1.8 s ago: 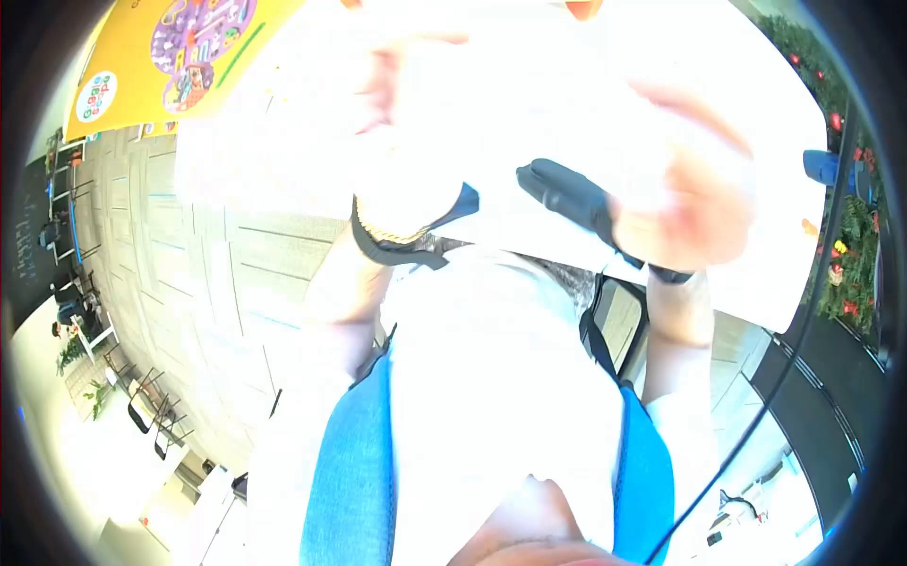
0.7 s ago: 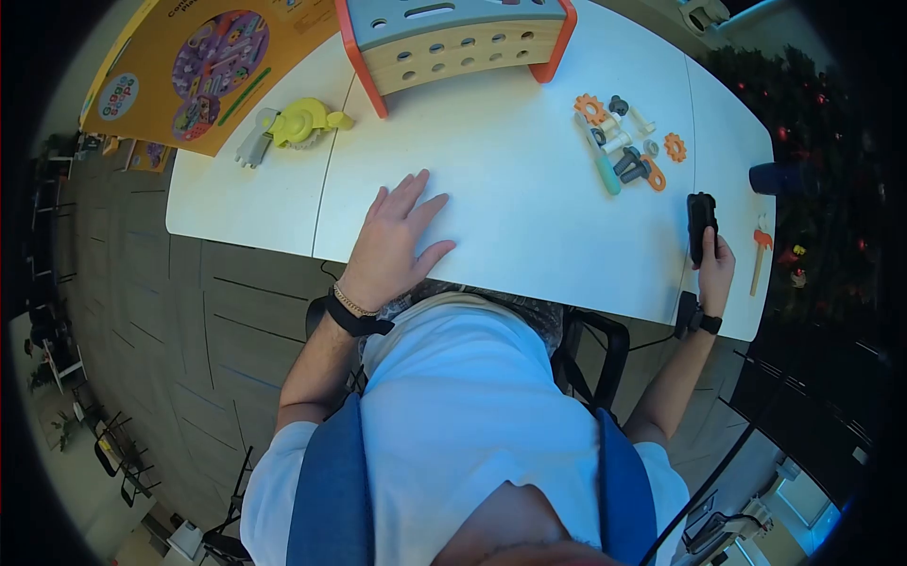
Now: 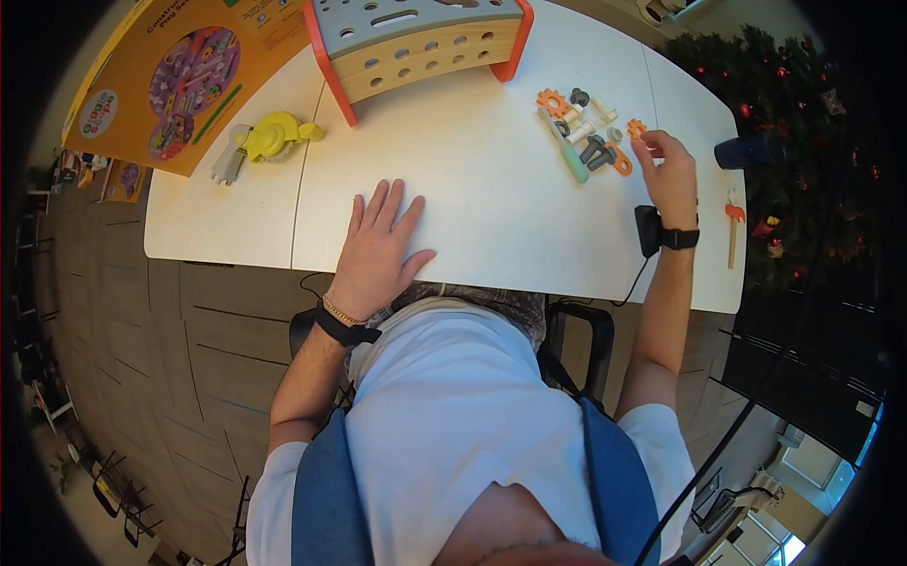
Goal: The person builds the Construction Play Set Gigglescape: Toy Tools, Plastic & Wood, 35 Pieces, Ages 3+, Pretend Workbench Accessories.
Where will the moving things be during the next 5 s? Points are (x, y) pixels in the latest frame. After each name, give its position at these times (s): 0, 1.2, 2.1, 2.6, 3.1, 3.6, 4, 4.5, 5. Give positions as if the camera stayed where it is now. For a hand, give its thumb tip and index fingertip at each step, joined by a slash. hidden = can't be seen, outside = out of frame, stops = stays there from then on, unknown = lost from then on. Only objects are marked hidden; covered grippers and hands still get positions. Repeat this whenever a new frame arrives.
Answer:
orange toy gear: (636, 130) (638, 132) (486, 176) (449, 164) (428, 118) (423, 124) (430, 125) (436, 99) (414, 74)
white toy bolt: (581, 133) (654, 126) (525, 163) (473, 169) (439, 139) (426, 127) (434, 132) (431, 97) (413, 74)
left hand: (428, 249)/(419, 195) (425, 248)/(414, 194) (443, 222)/(435, 194) (435, 155)/(435, 136) (407, 130)/(400, 109) (420, 141)/(392, 103) (419, 143)/(378, 84) (404, 124)/(389, 53) (381, 61)/(375, 15)
right hand: (636, 138)/(644, 132) (628, 130)/(651, 134) (493, 186)/(512, 174) (444, 186)/(455, 148) (446, 131)/(439, 169) (423, 139)/(437, 143) (435, 138)/(430, 105) (440, 113)/(436, 85) (418, 80)/(420, 58)

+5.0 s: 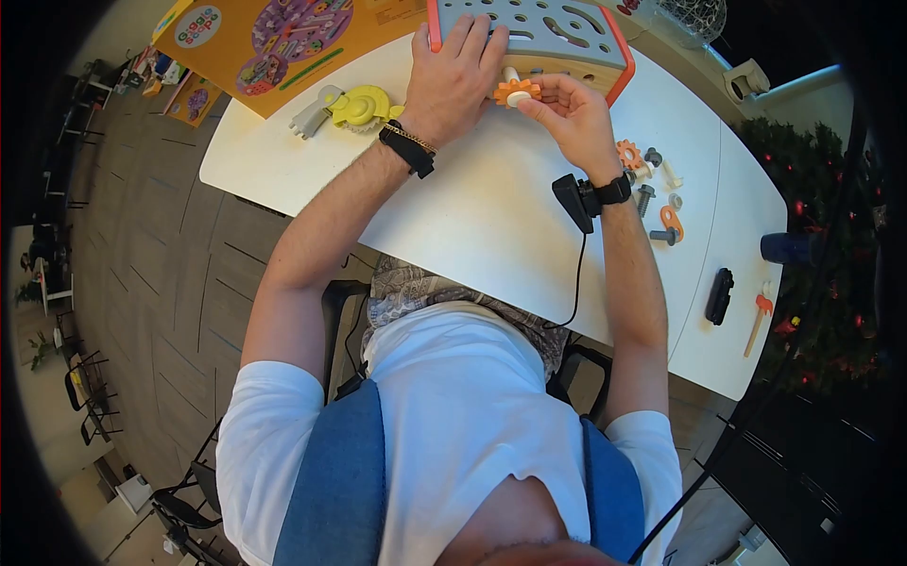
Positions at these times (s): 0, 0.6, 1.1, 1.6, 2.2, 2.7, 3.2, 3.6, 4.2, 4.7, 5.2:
orange toy gear: (516, 92) (513, 73) (513, 72) (508, 76) (511, 75) (498, 72) (486, 69) (478, 68) stops
white toy bolt: (516, 92) (511, 81) (512, 83) (511, 82) (512, 81) (499, 79) (487, 77) (477, 75) stops
grey toy bolt: (653, 157) (653, 157) (653, 157) (653, 157) (653, 157) (653, 157) (653, 157) (653, 157) (650, 156) (611, 158) (561, 175)
left hand: (492, 71)/(498, 26) (486, 69)/(491, 35) (493, 79)/(489, 34) (522, 88)/(500, 44) (519, 85)/(498, 39) (541, 86)/(545, 37) (522, 79)/(556, 46) (523, 145)/(544, 95) (495, 243)/(495, 208) (534, 195)/(531, 146) (552, 192)/(553, 166)
right hand: (520, 99)/(525, 79) (513, 85)/(539, 79) (518, 73)/(551, 40) (532, 58)/(539, 29) (533, 62)/(543, 43) (568, 77)/(579, 68) (553, 195)/(558, 193) (638, 173)/(643, 171) (651, 151)/(649, 140) (619, 156)/(625, 138) (571, 190)/(580, 173)

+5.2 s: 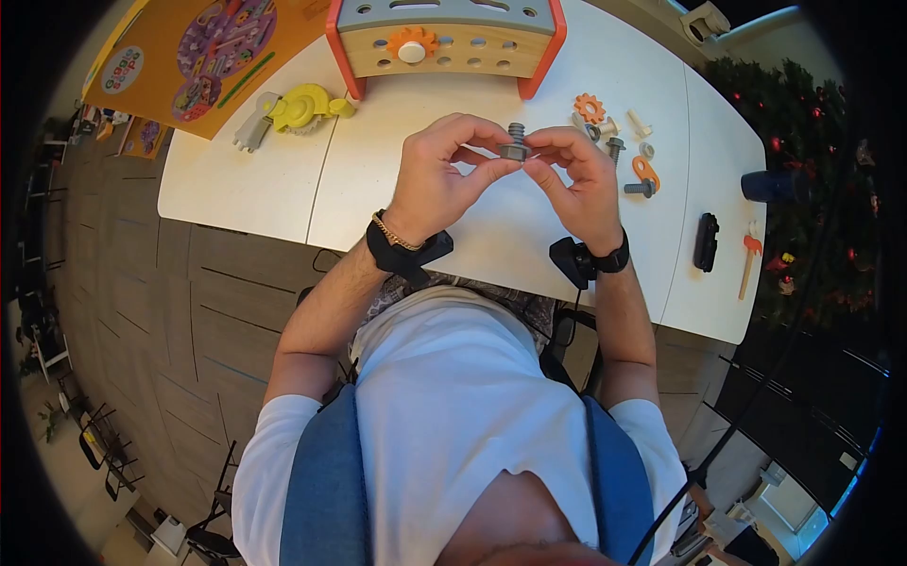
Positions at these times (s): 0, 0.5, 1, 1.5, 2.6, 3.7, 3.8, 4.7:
white toy bolt: (411, 52) (411, 52) (411, 52) (411, 52) hidden (455, 156) (457, 161) (462, 164)
grey toy bolt: (516, 143) (491, 85) (479, 50) hidden hidden hidden hidden hidden
grey toy nut: (592, 133) (592, 133) (592, 133) (592, 133) (592, 133) (504, 92) (483, 102) (461, 103)
wooden toy workbench: (446, 35) (446, 35) (446, 35) (446, 35) outside (505, 129) stops
left hand: (510, 162)/(506, 135) (484, 94)/(484, 71) (482, 54)/(464, 34) (497, 53)/(511, 3) outside (451, 108)/(429, 55) (457, 117)/(431, 59) (459, 131)/(435, 61)
right hand: (530, 157)/(537, 137) (582, 143)/(591, 133) (551, 64)/(565, 27) (520, 54)/(524, 3) (615, 122)/(606, 111) (511, 87)/(494, 72) (488, 94)/(477, 86) (457, 86)/(456, 121)

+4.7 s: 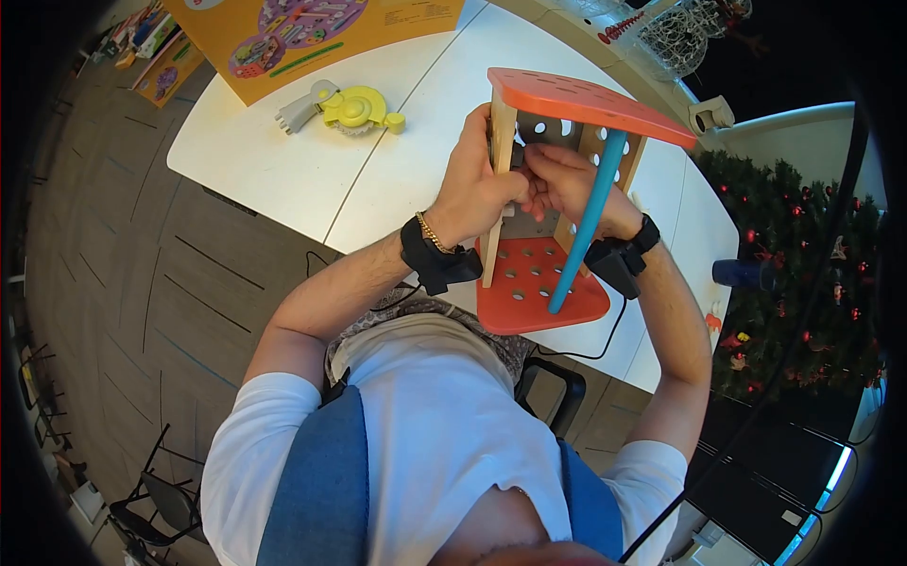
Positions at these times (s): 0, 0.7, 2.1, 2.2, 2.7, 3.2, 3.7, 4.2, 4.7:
wooden toy workbench: (560, 195) (563, 201) (563, 204) (562, 204) (565, 207) (564, 206) (583, 188) (558, 107) (517, 109)
left hand: (520, 183)/(509, 114) (518, 190)/(514, 112) (523, 191)/(518, 113) (522, 190)/(516, 113) (525, 200)/(526, 117) (526, 198)/(519, 115) (546, 192)/(531, 94) (582, 117)/(649, 50) (534, 150)/(598, 135)
right hand: (524, 143)/(511, 172) (528, 142)/(514, 159) (520, 140)/(519, 185) (520, 143)/(518, 186) (524, 144)/(515, 179) (533, 143)/(523, 178) (549, 167)/(536, 180) (615, 232)/(588, 209) (661, 251)/(666, 243)

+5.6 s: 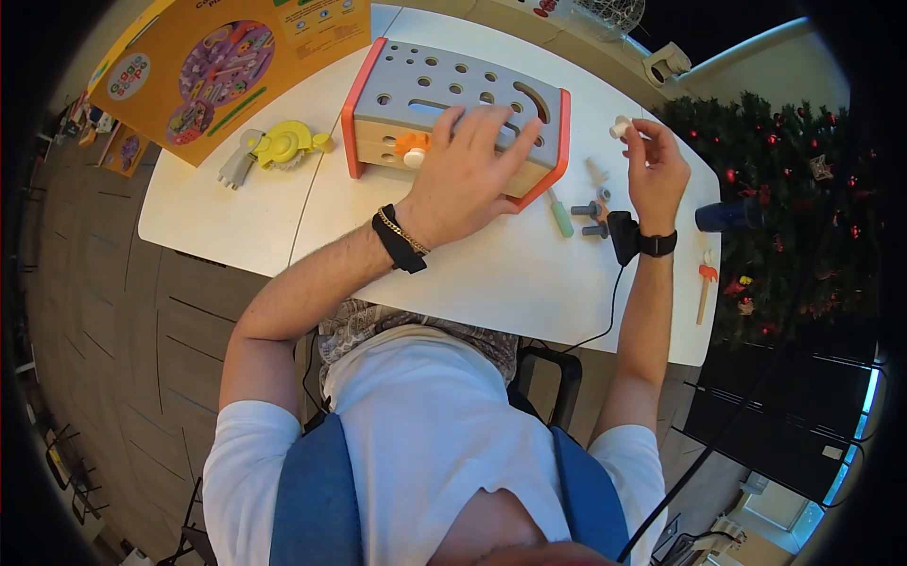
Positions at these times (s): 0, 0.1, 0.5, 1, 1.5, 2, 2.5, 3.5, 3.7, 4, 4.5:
white toy bolt: (621, 129) (601, 120) (548, 129) (551, 131) (545, 132) (544, 128) hidden hidden hidden hidden hidden
green-handled toy screwdriver: (557, 208) (557, 208) (557, 208) (557, 211) (628, 123) (592, 100) (586, 80) (586, 95) (590, 99) (585, 97) (589, 106)
left hand: (507, 181)/(547, 131) (527, 166)/(546, 96) (550, 137)/(557, 116) (547, 133)/(556, 115) (543, 137)/(549, 102) (553, 129)/(564, 98) (568, 115)/(575, 100) (569, 126)/(566, 118) (574, 127)/(561, 125) (579, 124)/(573, 118) (570, 128)/(579, 107)
right hand: (626, 127)/(628, 121) (611, 125)/(618, 114) (562, 152)/(567, 145) (561, 223)/(574, 219) (668, 121)/(659, 95) (641, 71)/(614, 46) (612, 65)/(616, 56) (590, 71)/(617, 67) (601, 67)/(625, 65) (609, 99)/(609, 71) (616, 88)/(641, 84)

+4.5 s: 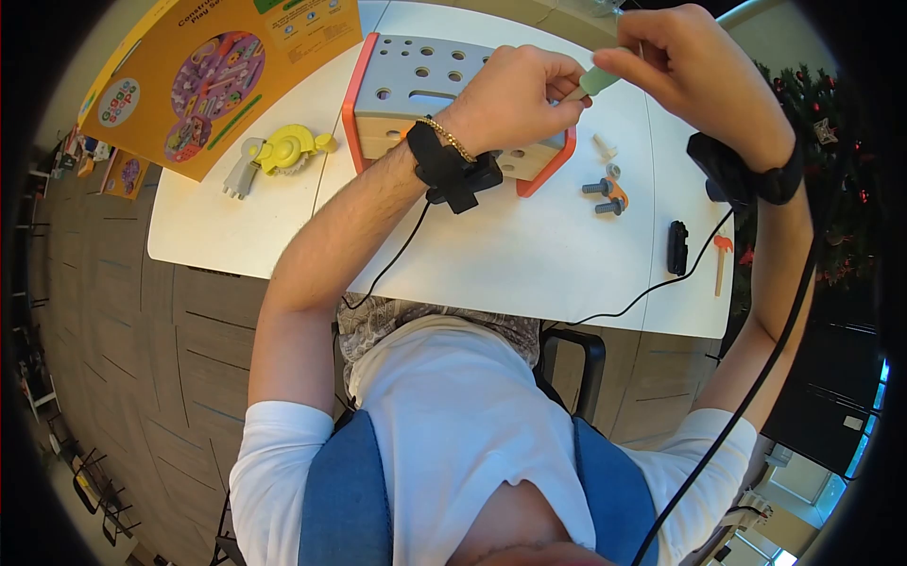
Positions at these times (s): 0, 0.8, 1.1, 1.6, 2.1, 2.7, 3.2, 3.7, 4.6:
green-handled toy screwdriver: (594, 82) (618, 82) (597, 204) (588, 208) stops
grey toy bolt: (609, 207) (609, 207) (609, 207) (609, 207) (629, 215) (495, 237) (486, 245) (499, 229) (485, 240)
grey toy bolt: (597, 187) (597, 187) (597, 187) (597, 187) (597, 187) (597, 187) (632, 197) (572, 257) (533, 198)
orange toy connector strip: (618, 194) (618, 194) (618, 194) (618, 194) (618, 194) (617, 192) (616, 191) (545, 242) (525, 218)
left hand: (574, 105)/(582, 83) (503, 131)/(514, 65) (507, 132)/(512, 67) (554, 175)/(561, 134) (546, 254)/(549, 242) (495, 198)/(506, 213) (498, 201)/(498, 224) (533, 242)/(503, 236) (516, 228)/(485, 245)
right hand: (619, 62)/(643, 56) (646, 71)/(637, 66) (622, 201)/(614, 199) (622, 205)/(623, 189) (640, 207)/(622, 219) (605, 192)/(602, 177) (621, 191)/(631, 195) (551, 262)/(563, 239) (532, 185)/(559, 193)

